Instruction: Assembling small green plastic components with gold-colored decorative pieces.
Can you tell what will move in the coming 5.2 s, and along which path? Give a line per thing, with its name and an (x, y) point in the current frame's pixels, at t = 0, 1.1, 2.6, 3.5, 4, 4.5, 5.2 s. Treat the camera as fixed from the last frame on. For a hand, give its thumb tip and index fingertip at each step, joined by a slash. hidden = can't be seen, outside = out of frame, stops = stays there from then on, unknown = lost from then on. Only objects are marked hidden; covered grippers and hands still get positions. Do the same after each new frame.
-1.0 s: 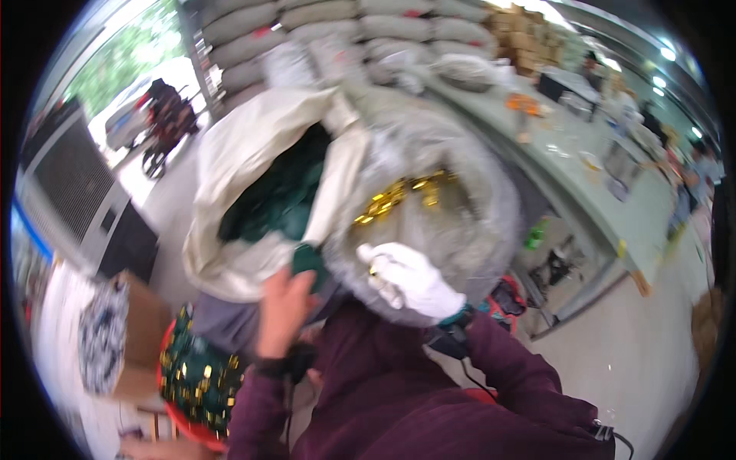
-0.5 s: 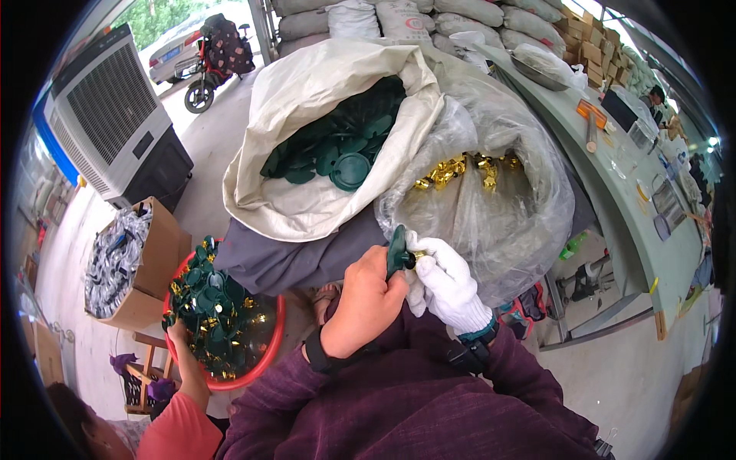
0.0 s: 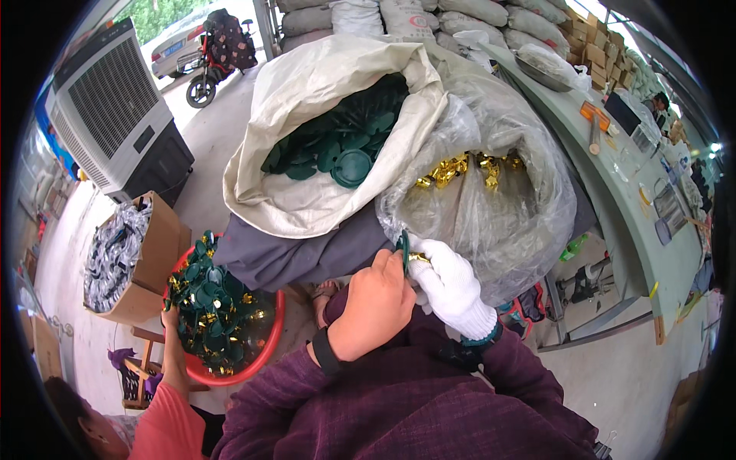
green plastic disc: hidden hidden (400, 251) (374, 268) (171, 285) hidden hidden
gold decorative piece: hidden hidden (422, 257) (384, 278) (173, 280) hidden hidden
left hand: (403, 281)/(400, 265) (297, 192)/(300, 176) (399, 270)/(395, 264) (367, 289)/(366, 272) (179, 284)/(167, 277) (326, 190)/(318, 171) (310, 202)/(299, 204)
right hand: (419, 260)/(414, 245) (488, 183)/(494, 169) (423, 268)/(415, 244) (398, 260)/(397, 274) (418, 194)/(427, 183) (409, 203)/(411, 200) (412, 195)/(417, 185)

